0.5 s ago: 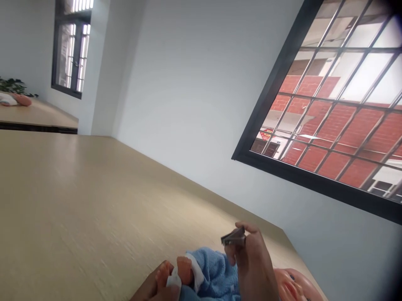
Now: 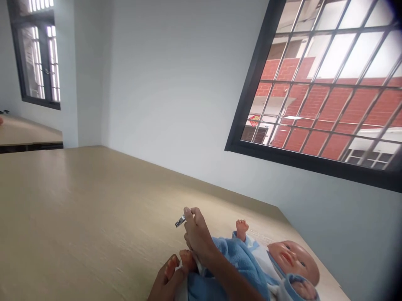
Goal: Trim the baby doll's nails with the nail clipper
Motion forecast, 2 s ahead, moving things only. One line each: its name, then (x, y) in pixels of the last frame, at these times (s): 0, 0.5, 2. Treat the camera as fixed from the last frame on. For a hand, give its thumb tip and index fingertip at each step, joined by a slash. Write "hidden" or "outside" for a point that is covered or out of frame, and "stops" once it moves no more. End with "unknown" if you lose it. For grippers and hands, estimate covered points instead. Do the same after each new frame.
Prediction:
metal nail clipper: (181, 221) (172, 231) (164, 243)
left hand: (184, 259)/(185, 265) (181, 263)/(179, 275) (170, 268)/(172, 274)
right hand: (183, 206)/(182, 216) (173, 217)/(173, 224) (162, 228)/(162, 237)

